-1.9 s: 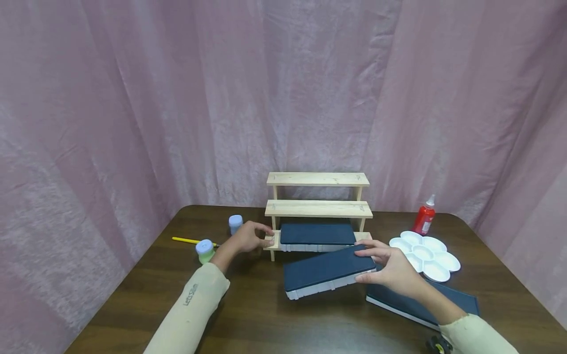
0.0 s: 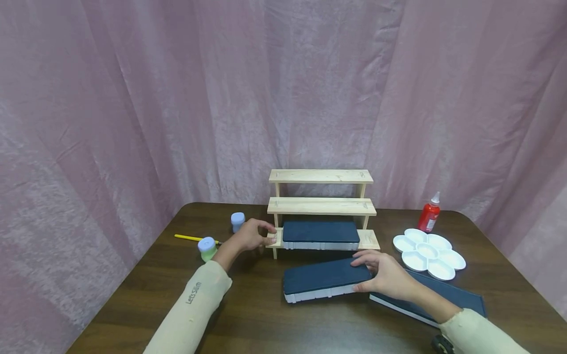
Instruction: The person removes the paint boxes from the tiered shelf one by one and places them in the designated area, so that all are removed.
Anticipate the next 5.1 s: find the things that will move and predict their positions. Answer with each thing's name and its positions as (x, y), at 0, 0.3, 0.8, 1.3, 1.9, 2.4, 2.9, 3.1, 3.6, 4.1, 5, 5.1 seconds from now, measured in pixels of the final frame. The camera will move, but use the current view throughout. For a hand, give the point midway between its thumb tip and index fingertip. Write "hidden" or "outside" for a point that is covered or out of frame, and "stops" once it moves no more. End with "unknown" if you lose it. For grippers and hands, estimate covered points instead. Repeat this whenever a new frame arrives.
right hand: (348, 276) (348, 278) (348, 280) (347, 282) (348, 280) (348, 276) (348, 260) (349, 256) (348, 242) (344, 237) (333, 236) (332, 236)

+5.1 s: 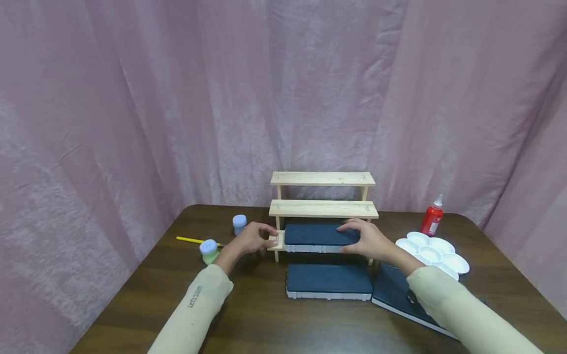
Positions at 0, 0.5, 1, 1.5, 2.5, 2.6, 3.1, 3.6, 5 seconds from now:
dark blue lidded paint box: (323, 237) (323, 237) (323, 238) (324, 238) (328, 245) (329, 246) (330, 253) (331, 260) (338, 281)
right hand: (334, 239) (334, 240) (335, 242) (337, 242) (343, 247) (343, 249) (346, 255) (347, 261) (355, 281)

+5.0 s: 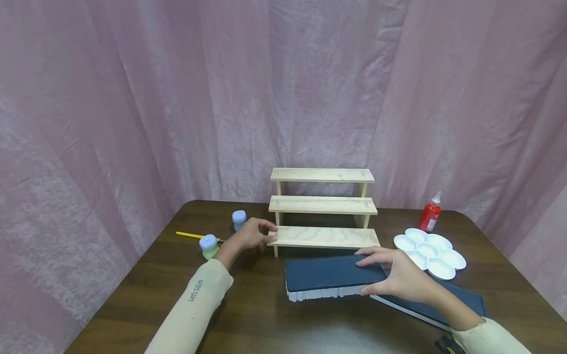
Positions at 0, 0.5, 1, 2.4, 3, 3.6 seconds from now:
dark blue lidded paint box: (337, 276) (339, 290) (341, 302) (341, 316) stops
right hand: (354, 276) (356, 284) (358, 296) (359, 314) (357, 318) (357, 321)

